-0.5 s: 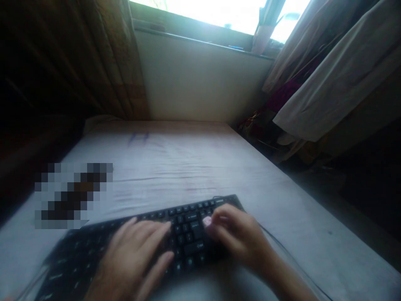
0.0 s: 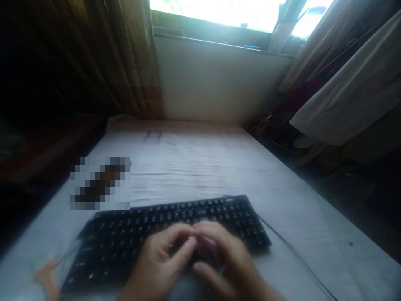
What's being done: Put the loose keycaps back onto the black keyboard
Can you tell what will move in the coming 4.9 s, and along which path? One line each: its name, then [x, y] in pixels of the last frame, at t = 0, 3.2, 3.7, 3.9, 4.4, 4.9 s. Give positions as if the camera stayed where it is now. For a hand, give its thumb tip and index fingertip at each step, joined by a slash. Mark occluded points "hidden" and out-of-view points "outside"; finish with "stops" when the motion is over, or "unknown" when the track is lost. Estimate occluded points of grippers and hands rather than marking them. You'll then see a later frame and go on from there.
small pinkish-white wipe: [206, 242] [189, 211] [189, 210] [186, 212] [176, 214] [168, 216]
right hand: [200, 256]/[197, 239] [194, 208]/[192, 214] [193, 207]/[191, 211] [191, 209]/[189, 215] [182, 212]/[179, 216] [172, 214]/[172, 219]

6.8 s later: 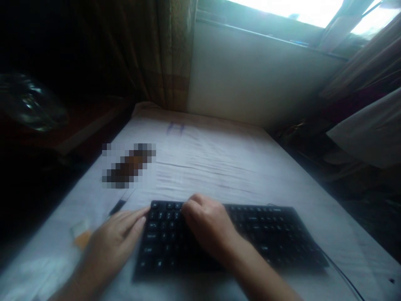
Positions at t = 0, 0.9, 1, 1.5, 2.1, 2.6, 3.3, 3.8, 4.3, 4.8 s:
small pinkish-white wipe: hidden hidden hidden hidden hidden hidden [162, 212] [162, 212] [192, 212] [208, 212]
left hand: [144, 218]/[149, 210] [143, 218]/[152, 212] [142, 218]/[151, 212] [140, 219]/[149, 216] [131, 211]/[140, 210] [138, 219]/[151, 210] [142, 220]/[150, 209] [142, 222]/[151, 209] stops
right hand: [190, 210]/[187, 217] [165, 205]/[165, 208] [165, 202]/[165, 206] [161, 211]/[161, 215] [153, 215]/[150, 219] [163, 242]/[157, 249] [169, 213]/[167, 216] [169, 211]/[170, 215] [197, 210]/[196, 218] [213, 212]/[211, 218]

